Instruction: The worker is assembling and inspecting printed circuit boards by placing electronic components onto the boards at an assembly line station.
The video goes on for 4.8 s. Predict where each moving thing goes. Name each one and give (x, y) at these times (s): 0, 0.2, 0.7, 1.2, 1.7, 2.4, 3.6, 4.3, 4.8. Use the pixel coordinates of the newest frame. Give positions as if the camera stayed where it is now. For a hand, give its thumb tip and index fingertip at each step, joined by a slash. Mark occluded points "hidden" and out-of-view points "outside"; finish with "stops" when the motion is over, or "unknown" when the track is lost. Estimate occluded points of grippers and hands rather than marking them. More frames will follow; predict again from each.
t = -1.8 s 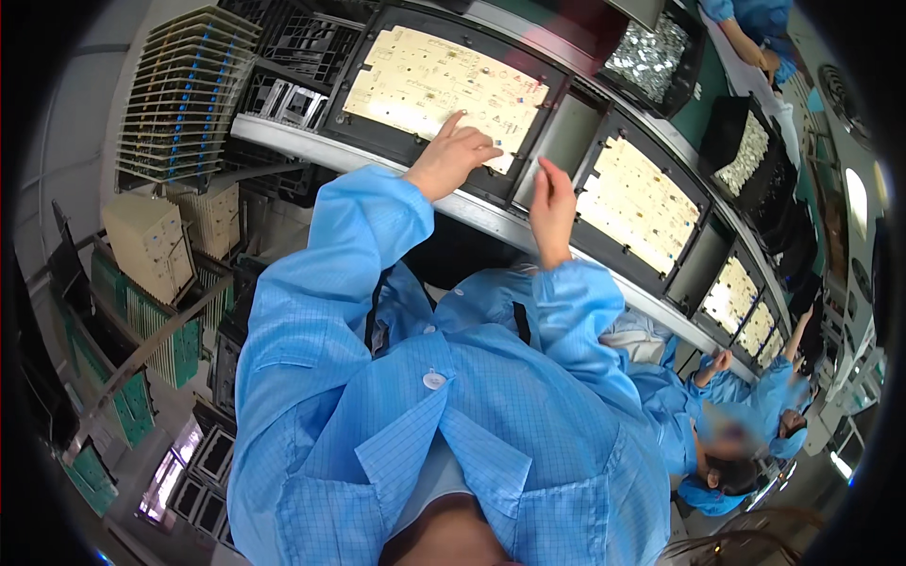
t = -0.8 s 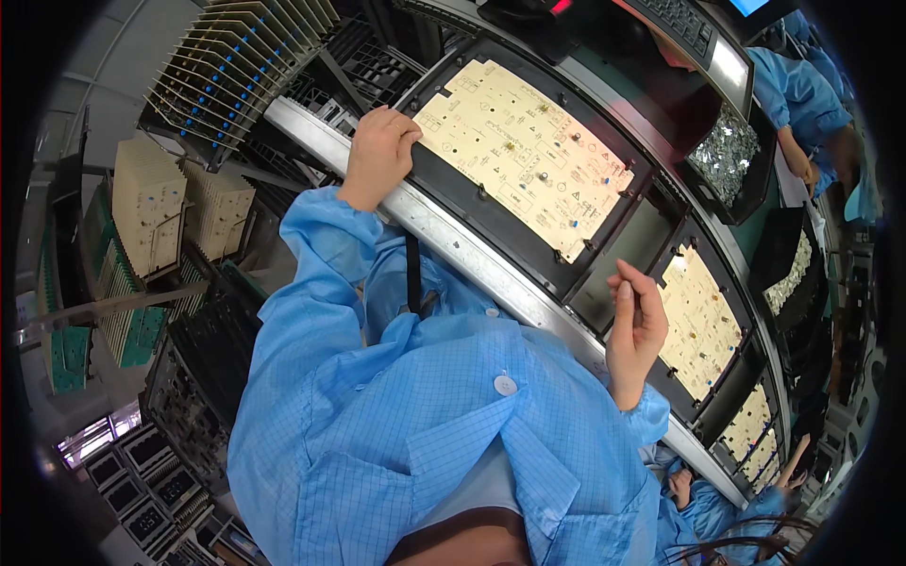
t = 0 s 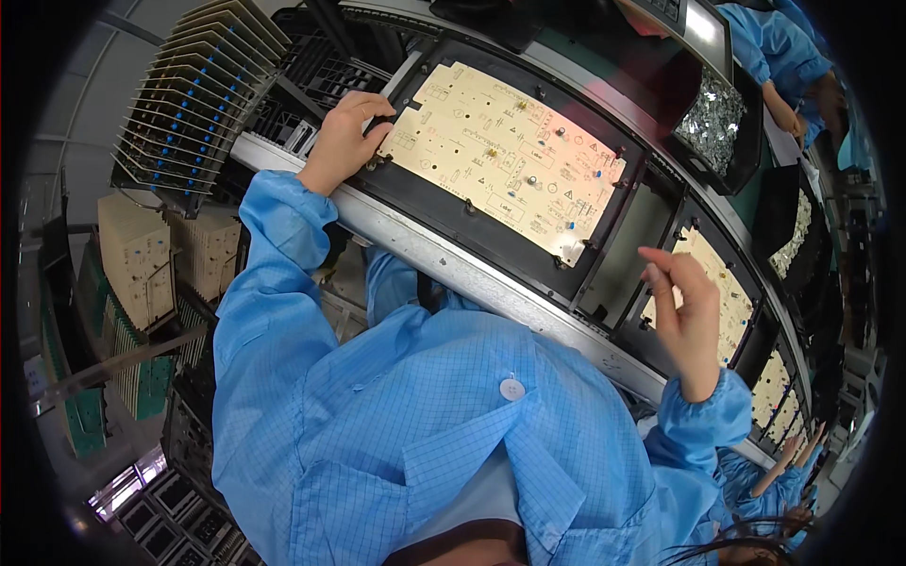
left hand: (388, 126)/(390, 110) (391, 128)/(399, 115) (409, 83)/(413, 65) (431, 74)/(430, 65) (391, 76)/(408, 59) (336, 140)/(377, 120) (359, 142)/(365, 121) (558, 158)/(555, 150) (585, 129)/(581, 125)
right hand: (658, 269)/(648, 253) (663, 234)/(653, 220) (630, 162)/(632, 146) (538, 98)/(543, 84) (544, 104)/(545, 102) (665, 101)/(675, 95) (614, 168)/(609, 168) (610, 269)/(608, 265) (599, 275)/(599, 269)

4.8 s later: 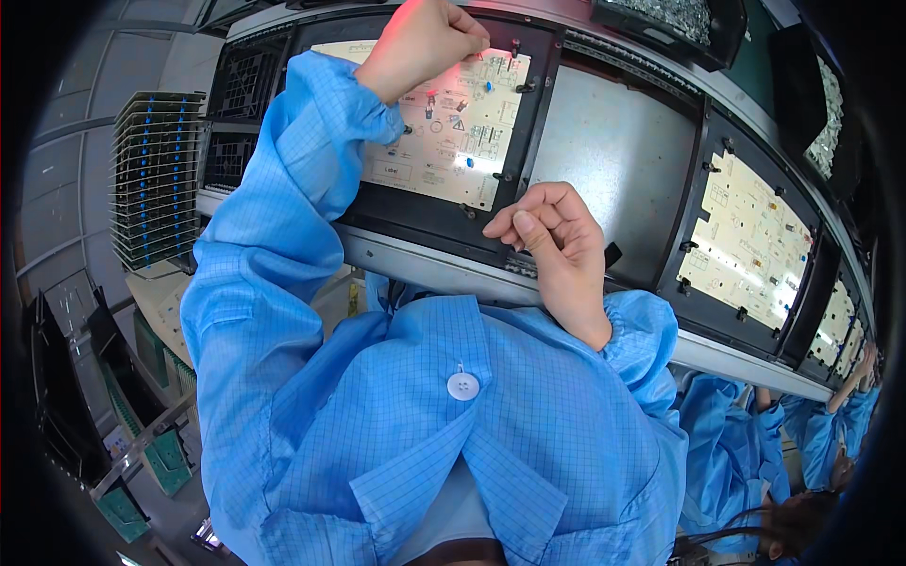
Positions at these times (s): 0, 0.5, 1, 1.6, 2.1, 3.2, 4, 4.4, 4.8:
small silver metal components: hidden hidden hidden (535, 86) (539, 61) (462, 124) hidden hidden hidden
left hand: (475, 42)/(475, 39) (494, 52)/(487, 55) (501, 56)/(498, 59) (481, 108)/(464, 103) (437, 78)/(439, 73) (410, 78)/(411, 73) (496, 58)/(484, 55) (497, 54)/(487, 56) (501, 56)/(484, 62)
right hand: (517, 212)/(516, 204) (510, 215)/(507, 204) (513, 203)/(510, 193) (543, 84)/(547, 77) (538, 60)/(544, 54) (473, 125)/(489, 116) (479, 124)/(485, 113) (492, 121)/(494, 113) (592, 78)/(592, 74)

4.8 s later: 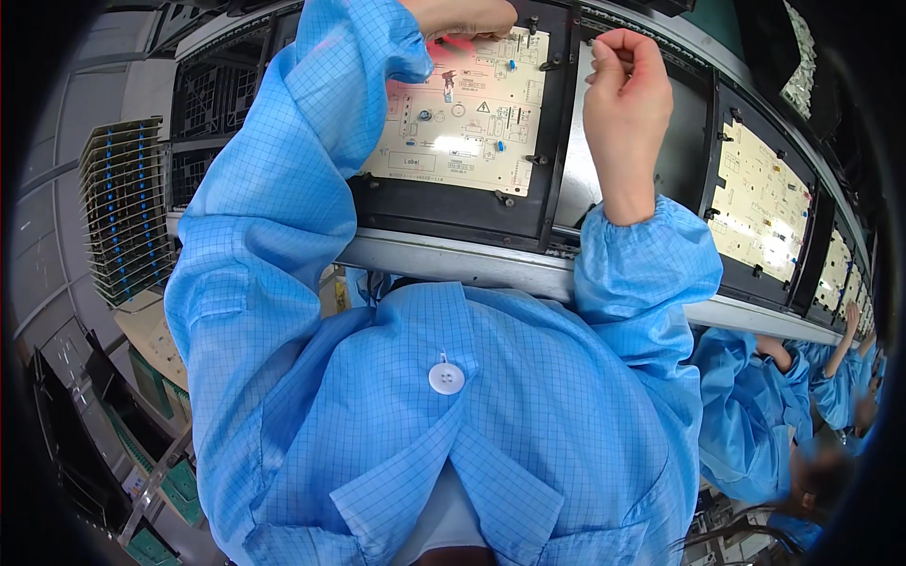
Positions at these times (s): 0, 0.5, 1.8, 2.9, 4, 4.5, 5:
left hand: (490, 24)/(471, 33) (498, 21)/(478, 23) (453, 81)/(461, 73) (514, 103)/(519, 94) (479, 94)/(483, 91) (519, 107)/(515, 106) (521, 109)/(515, 109)
right hand: (600, 43)/(599, 40) (553, 29)/(554, 29) (513, 46)/(519, 43) (550, 109)/(549, 100) outside outside outside

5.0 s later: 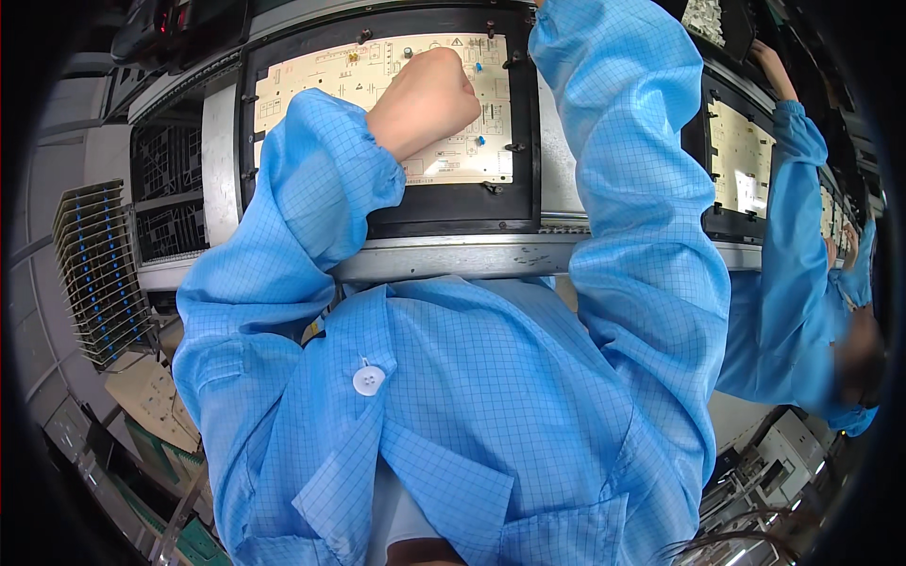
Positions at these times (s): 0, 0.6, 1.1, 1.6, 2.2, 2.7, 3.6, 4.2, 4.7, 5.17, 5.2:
cream circuit board with green underside: (361, 88) (361, 88) (361, 88) (441, 110) (686, 119) stops
black board carrier tray: (385, 120) (385, 120) (388, 128) (440, 120) (682, 131) stops
black board carrier tray: hidden hidden hidden hidden hidden (295, 531) (315, 555) (253, 215) (336, 131) (342, 128) (345, 126)
left hand: (462, 104)/(458, 106) (461, 82)/(466, 76) (226, 181)/(240, 151) (272, 194)/(288, 170) (446, 168)/(478, 142) (261, 512)/(252, 541) outside (168, 485)/(160, 384) (192, 238)/(198, 231) (206, 233)/(224, 248) (208, 230)/(224, 245)
right hand: outside (518, 97)/(515, 82) (523, 99)/(535, 74) (550, 118)/(568, 97) (516, 162)/(493, 126) (338, 274)/(323, 267) (360, 401)/(318, 386) (471, 206)/(439, 146) (475, 146)/(466, 108) (481, 153)/(473, 111) (479, 152)/(472, 110)

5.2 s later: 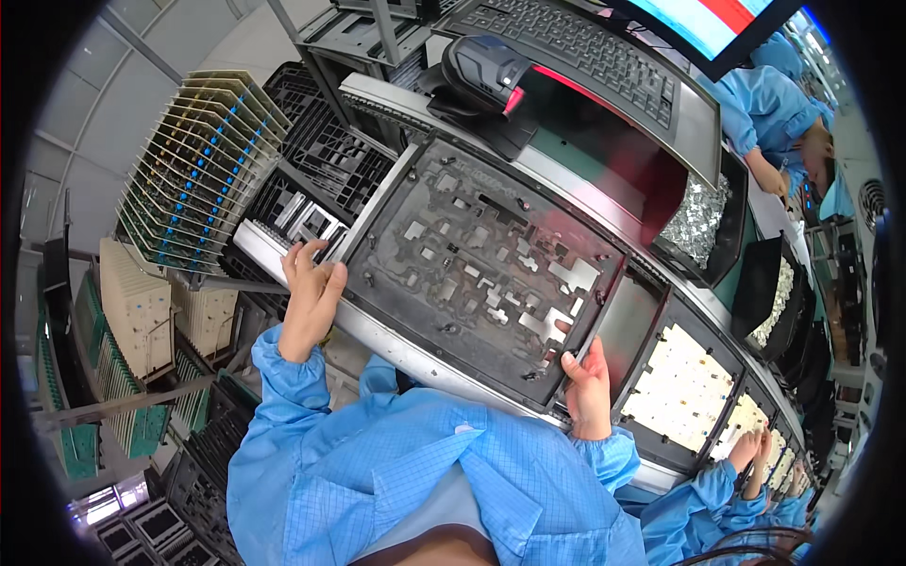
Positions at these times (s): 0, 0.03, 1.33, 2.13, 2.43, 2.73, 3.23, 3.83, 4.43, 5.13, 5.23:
black board carrier tray: (481, 269) (483, 269) (468, 329) (468, 329) (468, 329) (468, 329) (468, 329) (520, 282) (527, 299) stops
cream circuit board with green underside: hidden hidden (131, 358) (504, 258) (504, 266) (518, 276) (543, 292) (480, 374) (540, 290) stops
left hand: (345, 267)/(339, 282) (347, 266)/(341, 280) (215, 468)/(173, 474) (432, 184)/(437, 143) (425, 196)/(434, 154) (443, 211)/(458, 169) (435, 207)/(451, 162) (418, 260)/(432, 226) (402, 214)/(430, 185) (470, 277)/(494, 233) (475, 286)/(499, 236)
right hand: (562, 354)/(571, 322) (562, 353)/(571, 321) (289, 374)/(219, 374) (594, 297)/(630, 250) (595, 301)/(623, 259) (609, 311)/(631, 271) (650, 338)/(668, 304) (620, 453)/(630, 459) (671, 351)/(681, 331) (647, 311)/(650, 287) (644, 331)/(641, 304)

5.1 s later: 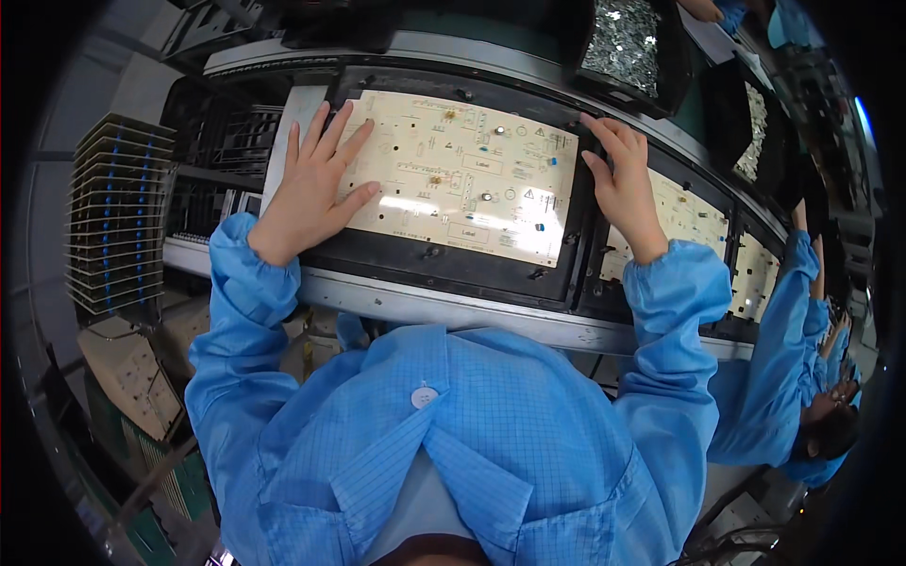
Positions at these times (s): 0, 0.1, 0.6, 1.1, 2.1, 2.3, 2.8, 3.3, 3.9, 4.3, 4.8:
left hand: (366, 182)/(373, 127) (375, 189)/(379, 128) (369, 85)/(372, 69) (357, 94)/(365, 86) (348, 113)/(345, 102) (343, 110)/(336, 99) (349, 119)/(354, 106) (311, 204)/(323, 198) (330, 222)/(333, 197) (354, 236)/(346, 228) (324, 209)/(314, 194)
right hand: (592, 156)/(584, 127) (594, 178)/(576, 147) (589, 132)/(591, 118) (571, 134)/(581, 136) (488, 109)/(488, 86) (460, 108)/(465, 96) (476, 108)/(466, 97) (448, 270)/(446, 241) (503, 240)/(510, 230) (546, 258)/(554, 271) (568, 238)/(573, 229)

